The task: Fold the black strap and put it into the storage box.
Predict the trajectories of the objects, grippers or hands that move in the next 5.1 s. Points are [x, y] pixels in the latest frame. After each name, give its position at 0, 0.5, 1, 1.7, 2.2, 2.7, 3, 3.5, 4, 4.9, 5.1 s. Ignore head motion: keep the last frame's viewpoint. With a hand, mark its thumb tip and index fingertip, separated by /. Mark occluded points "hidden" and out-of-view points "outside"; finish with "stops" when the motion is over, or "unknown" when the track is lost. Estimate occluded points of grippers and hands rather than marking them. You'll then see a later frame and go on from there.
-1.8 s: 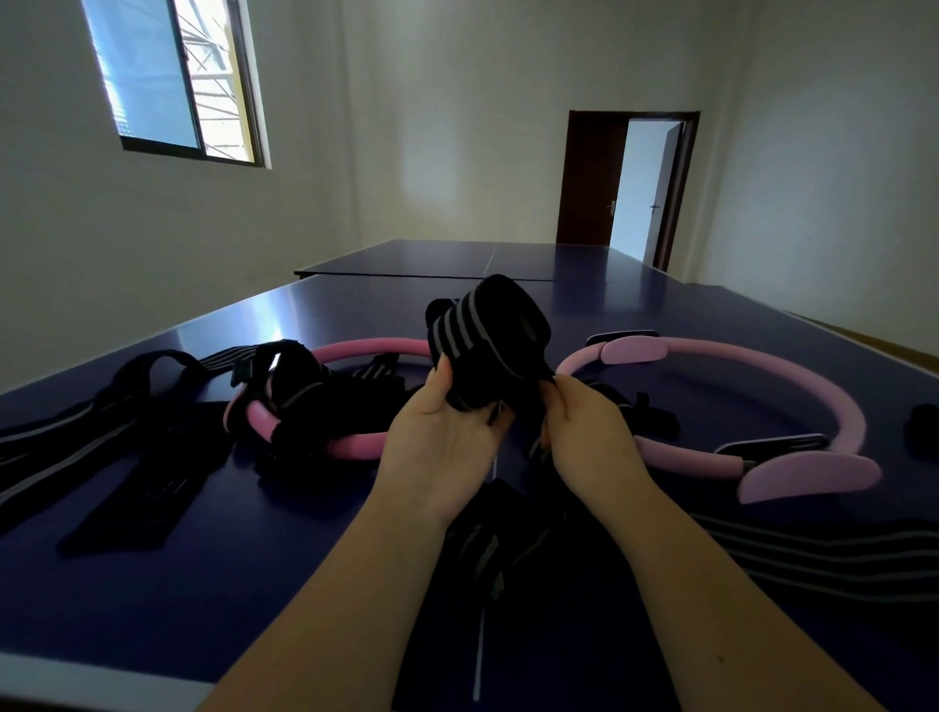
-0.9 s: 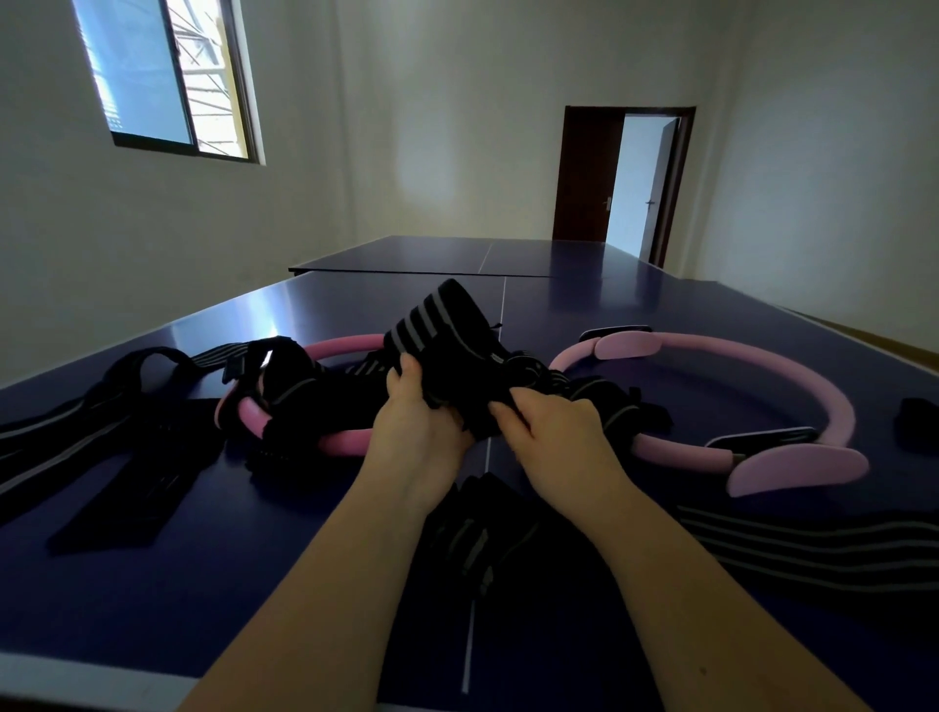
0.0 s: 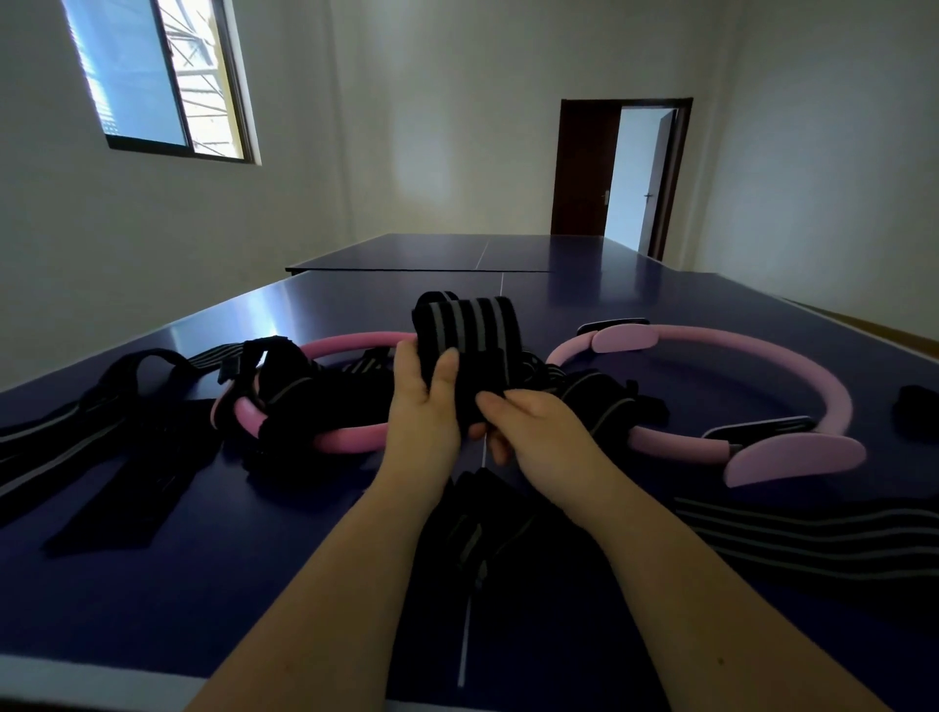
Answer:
black strap with grey stripes: [469, 349] [469, 361] [514, 453] [508, 451] [508, 451] [508, 451] hidden hidden hidden hidden hidden
black strap with grey stripes: [590, 404] [549, 412] [563, 392] [482, 348] [476, 352] [472, 362] [470, 417] [493, 431] [520, 414] [523, 435] [520, 427]
left hand: [449, 353]/[449, 334] [467, 385]/[456, 356] [501, 425]/[502, 461] [461, 345]/[449, 336] [363, 353]/[351, 344] [343, 362]/[321, 361] [382, 355]/[355, 339] [461, 357]/[464, 325] [468, 368]/[486, 338] [448, 336]/[513, 373] [494, 381]/[505, 372]
right hand: [482, 386]/[484, 439] [573, 405]/[565, 379] [574, 406]/[578, 405] [571, 347]/[544, 337] [621, 339]/[604, 328] [645, 336]/[623, 322] [604, 335]/[566, 331] [541, 325]/[561, 365] [526, 378]/[509, 347] [536, 383]/[515, 366] [528, 390]/[500, 377]

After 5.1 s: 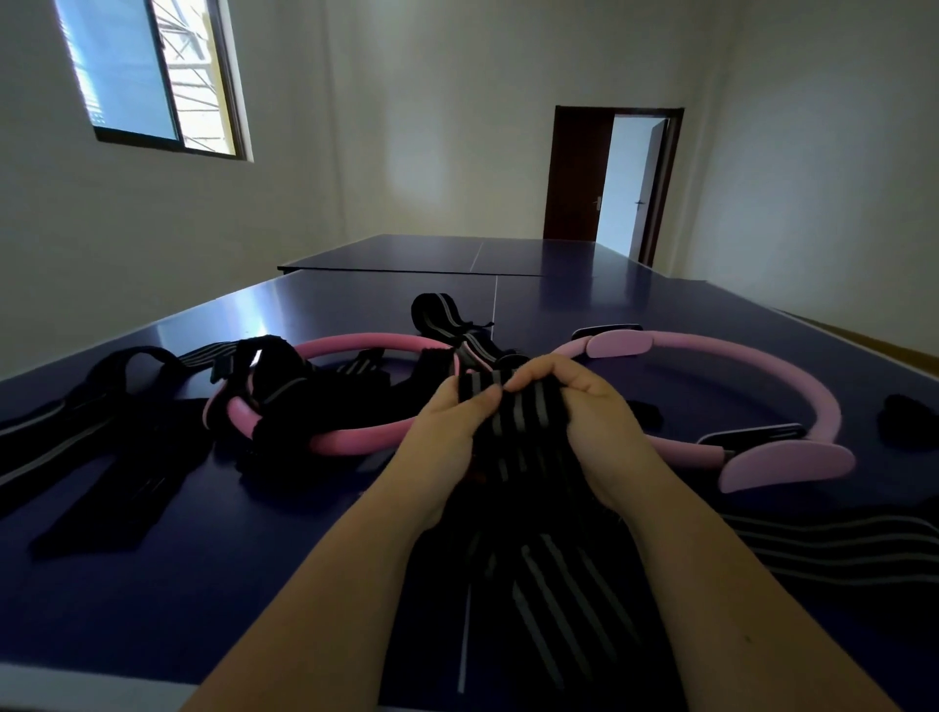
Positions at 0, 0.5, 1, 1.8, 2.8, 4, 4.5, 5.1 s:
black strap with grey stripes: [521, 433] [467, 414] [463, 416] [462, 398] [517, 440] [443, 389] [447, 362] [535, 394]
left hand: [494, 387]/[505, 378] [429, 352]/[425, 349] [433, 354]/[428, 346] [412, 356]/[399, 347] [490, 389]/[494, 374] [421, 353]/[401, 342] [453, 363]/[433, 340] [509, 406]/[526, 370]
right hand: [528, 396]/[501, 383] [458, 466]/[474, 453] [523, 381]/[484, 421] [565, 360]/[470, 464] [536, 385]/[507, 374] [490, 404]/[496, 385] [517, 388]/[488, 364] [539, 360]/[558, 330]

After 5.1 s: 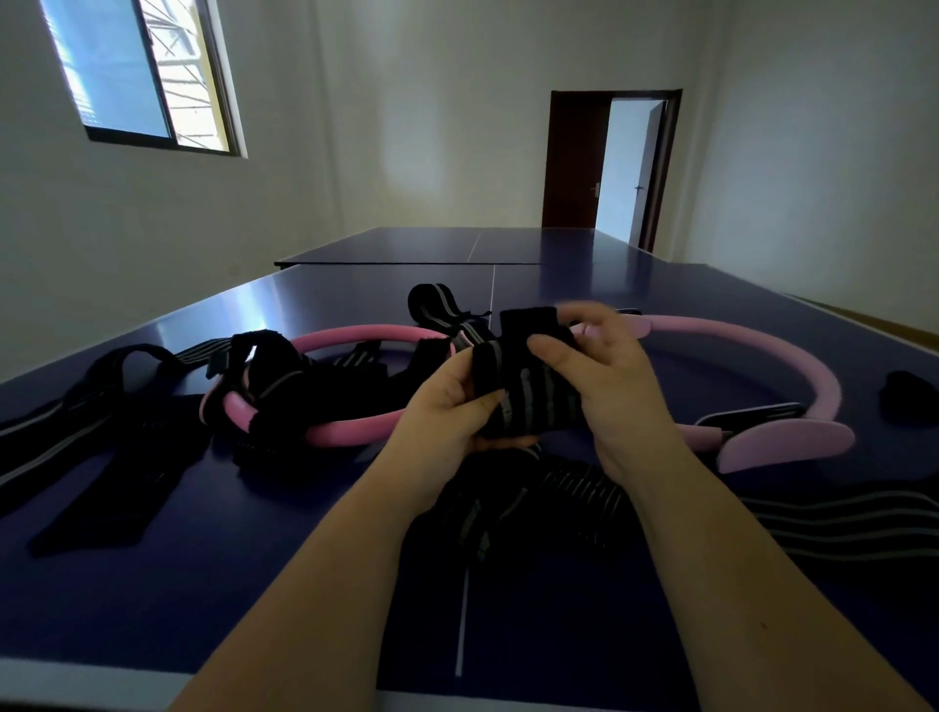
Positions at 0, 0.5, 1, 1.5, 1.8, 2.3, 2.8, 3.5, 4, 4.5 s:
black strap with grey stripes: [502, 467] [502, 467] [477, 440] hidden hidden hidden hidden hidden hidden hidden
black strap with grey stripes: [528, 379] [574, 387] [517, 403] [476, 399] [452, 397] stops
black strap with grey stripes: hidden [522, 361] [522, 361] [522, 361] [522, 361] [514, 350] [540, 248] [574, 304] [570, 333] [567, 387]
left hand: [502, 391]/[519, 355] [496, 381]/[505, 370] [489, 447]/[481, 451] [482, 376]/[481, 375] [485, 306]/[494, 308] [471, 333]/[472, 335] [531, 296]/[503, 268] [527, 254]/[569, 301] [542, 332]/[559, 287] [549, 336]/[569, 331]
right hand: [531, 344]/[550, 313] [584, 357]/[583, 359] [564, 389]/[552, 375] [516, 402]/[508, 402] [543, 337]/[534, 327] [533, 331]/[528, 339] [576, 227]/[555, 198] [626, 280]/[601, 256] [610, 308]/[586, 308] [602, 341]/[584, 326]

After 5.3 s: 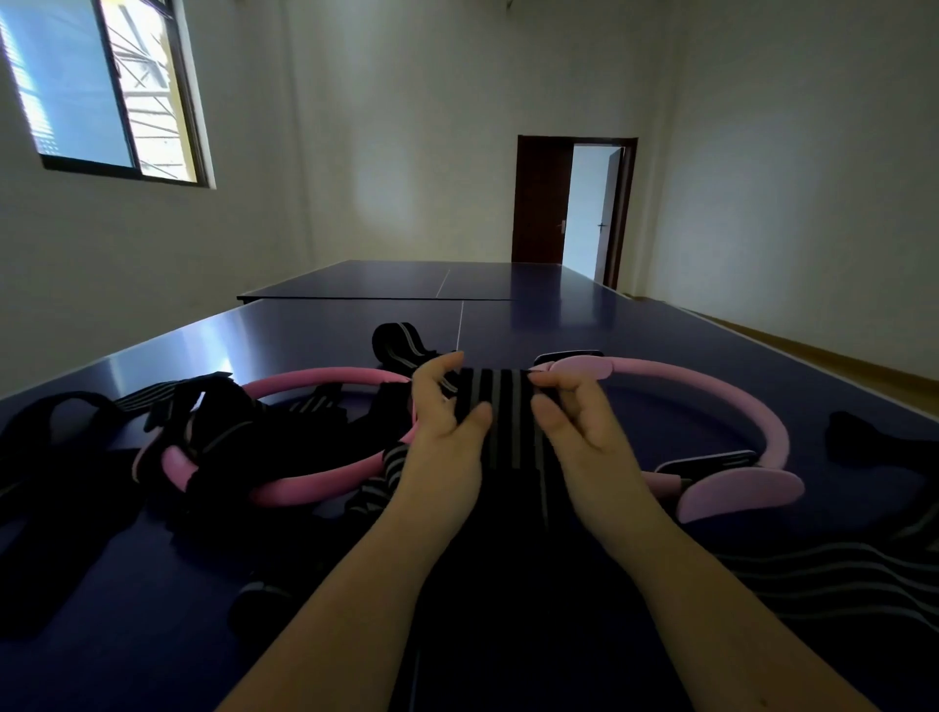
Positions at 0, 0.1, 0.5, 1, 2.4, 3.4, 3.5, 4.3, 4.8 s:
black strap with grey stripes: [502, 433] [501, 434] [531, 422] [485, 408] [510, 405] [526, 422] [516, 430] [498, 419] [495, 475]
left hand: [484, 404]/[469, 352] [467, 390]/[449, 355] [532, 398]/[506, 375] [460, 380]/[464, 376] [492, 396]/[486, 382] [492, 400]/[477, 415] [478, 407]/[462, 416] [464, 394]/[473, 394] [452, 407]/[465, 393]
right hand: [540, 399]/[528, 379] [538, 407]/[507, 383] [560, 389]/[550, 386] [509, 431]/[515, 363] [517, 421]/[533, 384] [546, 402]/[537, 378] [541, 401]/[532, 398] [513, 434]/[511, 396] [519, 452]/[523, 473]

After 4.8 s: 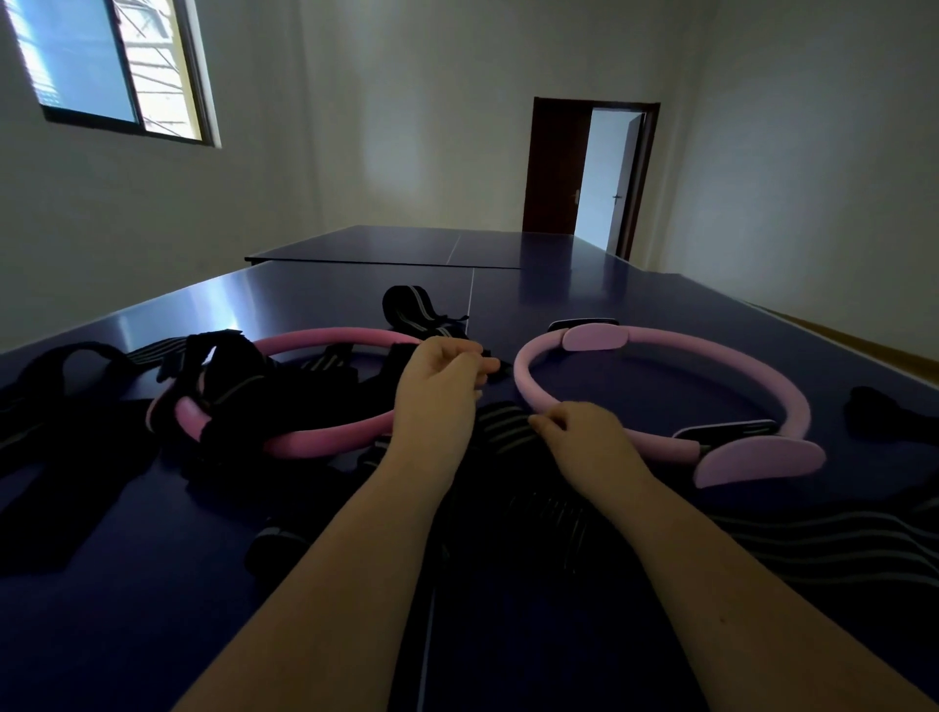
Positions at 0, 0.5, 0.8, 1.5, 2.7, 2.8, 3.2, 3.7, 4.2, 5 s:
black strap with grey stripes: [829, 549] [829, 549] [829, 549] outside [713, 451] [698, 444] [674, 415] [656, 393] [591, 366] [543, 389]
left hand: [468, 362]/[482, 349] [522, 362]/[538, 355] [656, 388]/[687, 390] [721, 452]/[741, 476] [668, 354]/[649, 345] [658, 340]/[649, 329] [655, 362]/[665, 340] [648, 316]/[672, 288] [559, 297]/[514, 229] [526, 359]/[530, 336]
right hand: [533, 413]/[536, 434] [563, 378]/[548, 384] [717, 465]/[696, 440] [890, 436]/[857, 415] [708, 404]/[703, 422] [690, 409]/[691, 428] [654, 395]/[652, 399] [640, 367]/[634, 372] [581, 351]/[553, 323] [554, 383]/[545, 354]

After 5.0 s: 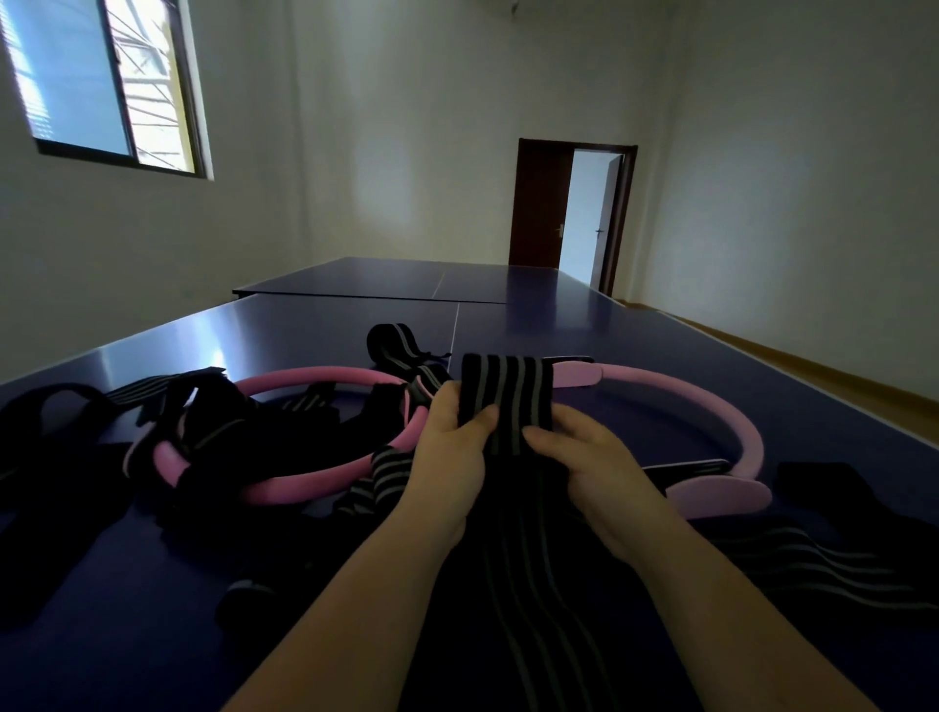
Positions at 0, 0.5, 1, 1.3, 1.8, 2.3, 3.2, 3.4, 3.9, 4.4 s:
black strap with grey stripes: [509, 440] [537, 476] [526, 452] [530, 459] [521, 442] [535, 449] [531, 423] [531, 436] [547, 448] [473, 409]
left hand: [497, 408]/[501, 385] [519, 439]/[531, 428] [507, 422]/[508, 396] [477, 405]/[522, 430] [499, 427]/[509, 386] [509, 407]/[507, 416] [505, 443]/[519, 406] [493, 451]/[521, 422] [511, 480]/[553, 431] [483, 396]/[451, 371]
right hand: [523, 432]/[515, 403] [566, 448]/[537, 441] [543, 441]/[535, 403] [550, 441]/[534, 420] [528, 448]/[529, 410] [527, 460]/[520, 408] [562, 413]/[560, 442] [550, 418]/[562, 451] [543, 425]/[536, 412] [523, 458]/[523, 411]

